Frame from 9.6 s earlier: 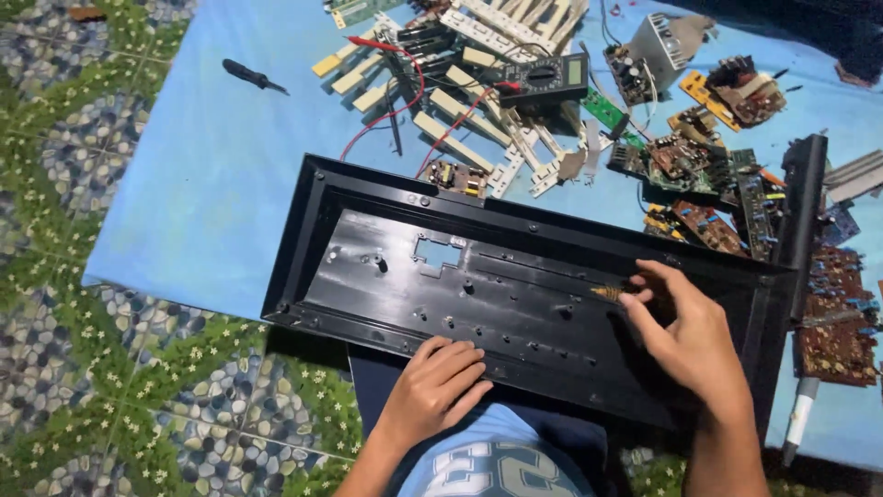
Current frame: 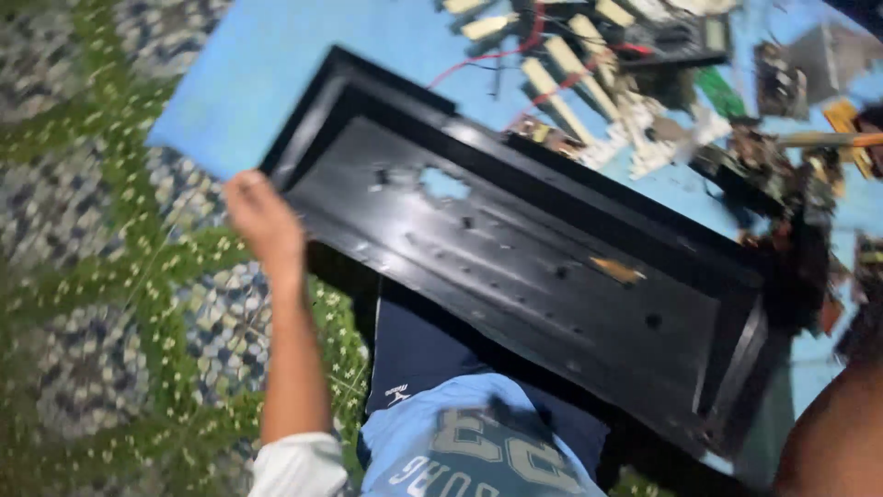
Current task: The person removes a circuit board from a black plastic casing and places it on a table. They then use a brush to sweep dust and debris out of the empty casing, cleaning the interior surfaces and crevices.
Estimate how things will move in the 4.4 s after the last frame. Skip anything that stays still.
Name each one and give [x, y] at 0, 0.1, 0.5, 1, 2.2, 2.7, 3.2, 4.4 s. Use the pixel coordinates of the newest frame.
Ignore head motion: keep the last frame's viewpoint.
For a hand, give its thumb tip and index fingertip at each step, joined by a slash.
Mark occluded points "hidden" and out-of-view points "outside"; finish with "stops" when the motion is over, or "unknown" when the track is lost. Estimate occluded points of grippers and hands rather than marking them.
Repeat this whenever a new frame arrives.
black plastic casing: [513, 255] [526, 250] [497, 250] [493, 254] [476, 245] [498, 244] [498, 228] [526, 235]
orange-handled paintbrush: hidden [708, 117] [307, 153] [301, 122] [406, 112] [428, 120] [655, 177] [783, 264]
left hand: [249, 181]/[255, 176] [257, 184]/[267, 182] [243, 185]/[254, 178] [252, 181]/[258, 169] [257, 183]/[253, 150] [357, 191]/[342, 161] [366, 200]/[374, 197] [371, 200]/[386, 200]

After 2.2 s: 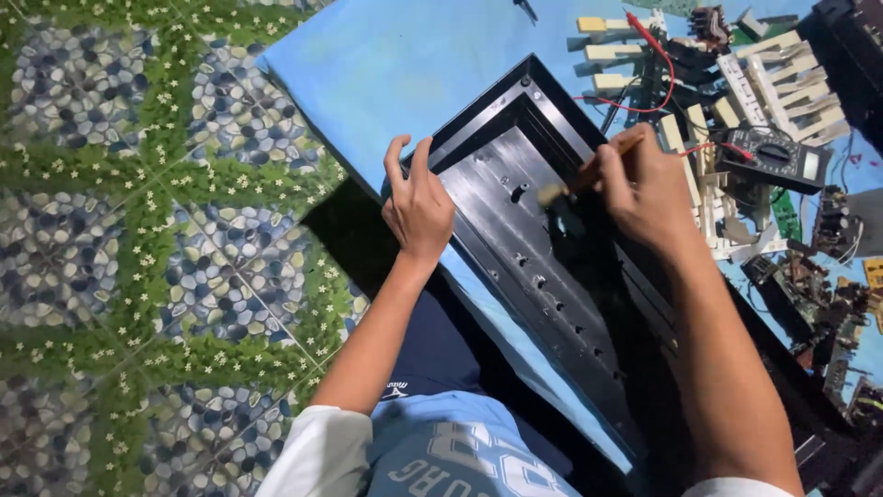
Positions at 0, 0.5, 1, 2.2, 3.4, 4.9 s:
black plastic casing: [621, 304] [624, 308] [627, 294] [654, 311] stops
orange-handled paintbrush: [590, 168] [604, 182] [760, 303] [843, 412] [841, 461] [699, 443]
left hand: [419, 169]/[431, 139] [509, 213]/[509, 183] [513, 224]/[517, 223] [523, 227]/[528, 231] [525, 234]/[531, 239] [521, 237]/[527, 242]
right hand: [602, 151]/[610, 151] [622, 164]/[632, 165] [763, 291]/[772, 292] [847, 397]/[857, 399] [872, 479]/[879, 475] [711, 432]/[721, 430]

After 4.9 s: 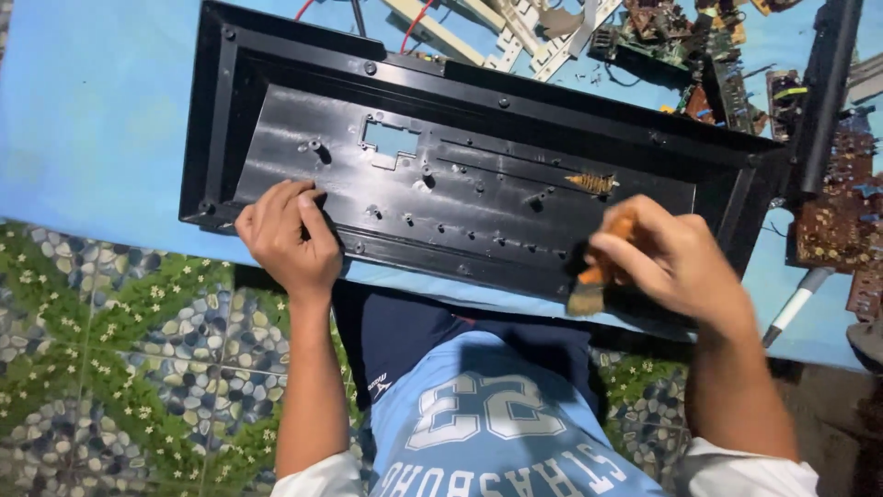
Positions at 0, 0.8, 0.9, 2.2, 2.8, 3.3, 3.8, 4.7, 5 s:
black plastic casing: [476, 179] [481, 175] [479, 175] [462, 185] [453, 189] [427, 218] [409, 217] [400, 234] [396, 238]
orange-handled paintbrush: [604, 255] [606, 238] [582, 233] [496, 196] [437, 185] [341, 229] [265, 174] [105, 186] [119, 179]
left hand: [306, 195]/[325, 191] [308, 195]/[327, 190] [307, 194]/[328, 187] [301, 199]/[318, 195] [292, 202]/[313, 201] [225, 239]/[201, 199] [36, 210]/[67, 176] [84, 214]/[162, 176] [83, 222]/[161, 177]
right hand: [609, 237]/[617, 229] [609, 230]/[619, 220] [590, 230]/[595, 218] [498, 203]/[502, 189] [414, 184]/[414, 175] [329, 197]/[332, 188] [260, 156]/[262, 145] [77, 154]/[82, 147] [88, 145]/[98, 145]

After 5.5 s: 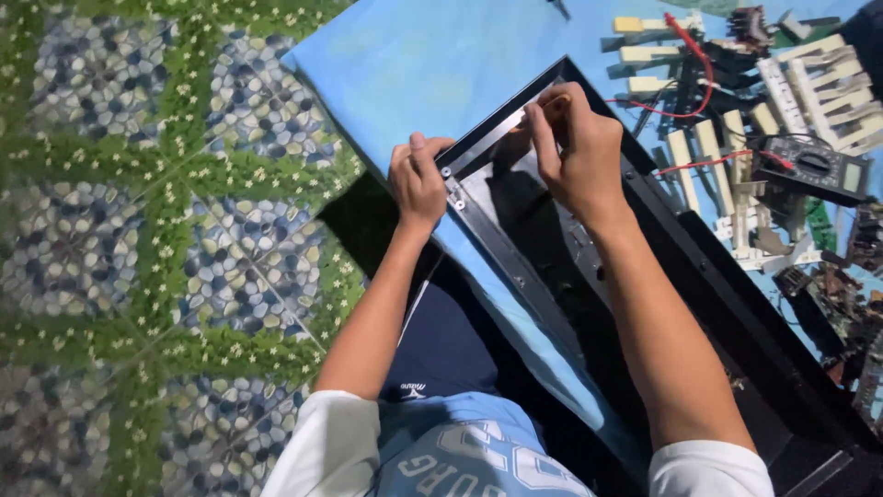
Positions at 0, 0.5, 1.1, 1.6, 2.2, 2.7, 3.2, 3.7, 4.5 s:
black plastic casing: [648, 320] [665, 330] [669, 326] [684, 318] [678, 313] [679, 310] [682, 305] [692, 303] [674, 306]
orange-handled paintbrush: [541, 117] [578, 135] [604, 132] [595, 97] [594, 95] [637, 165] [657, 177] [667, 195] [682, 199]
left hand: [422, 141]/[455, 149] [418, 140]/[463, 149] [435, 131]/[461, 146] [454, 129]/[461, 161] [458, 127]/[457, 170] [457, 124]/[457, 168] [452, 123]/[456, 164] [448, 115]/[449, 157] [452, 118]/[448, 165]
right hand: [527, 114]/[534, 111] [584, 123]/[590, 117] [601, 128]/[606, 121] [588, 98]/[592, 90] [587, 96]/[593, 86] [635, 145]/[643, 140] [662, 174]/[667, 166] [667, 188]/[678, 184] [713, 185]/[717, 186]

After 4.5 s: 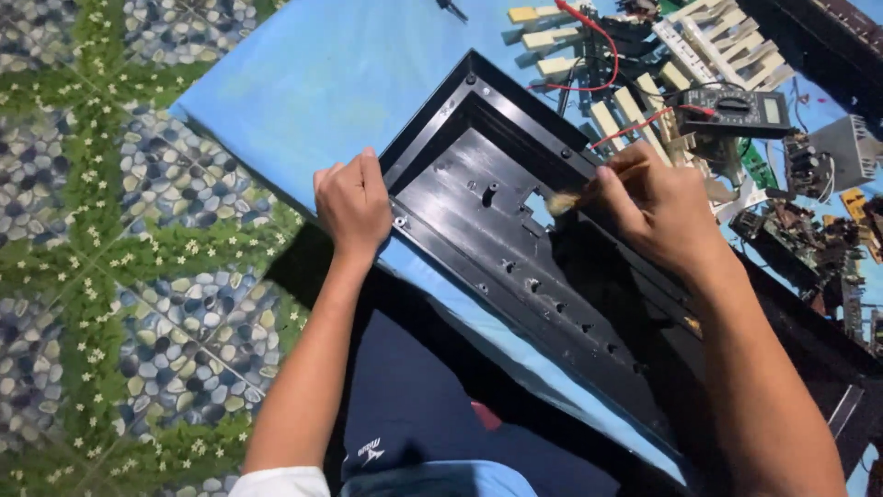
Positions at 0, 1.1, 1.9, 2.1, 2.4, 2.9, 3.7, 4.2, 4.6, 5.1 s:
black plastic casing: [607, 283] [627, 296] [631, 281] [627, 286] [628, 282] [628, 285] [625, 284] [630, 281] [622, 280] [627, 287]
orange-handled paintbrush: [593, 186] [609, 173] [574, 157] [569, 118] [552, 110] [545, 139] [517, 148] [518, 132] [560, 160] [594, 169]
right hand: [615, 168]/[620, 169] [611, 152]/[623, 156] [585, 126]/[593, 131] [577, 109]/[586, 107] [553, 108]/[557, 111] [555, 91]/[560, 102] [517, 99]/[530, 96] [528, 98]/[536, 98] [560, 105]/[572, 108] [599, 140]/[609, 143]

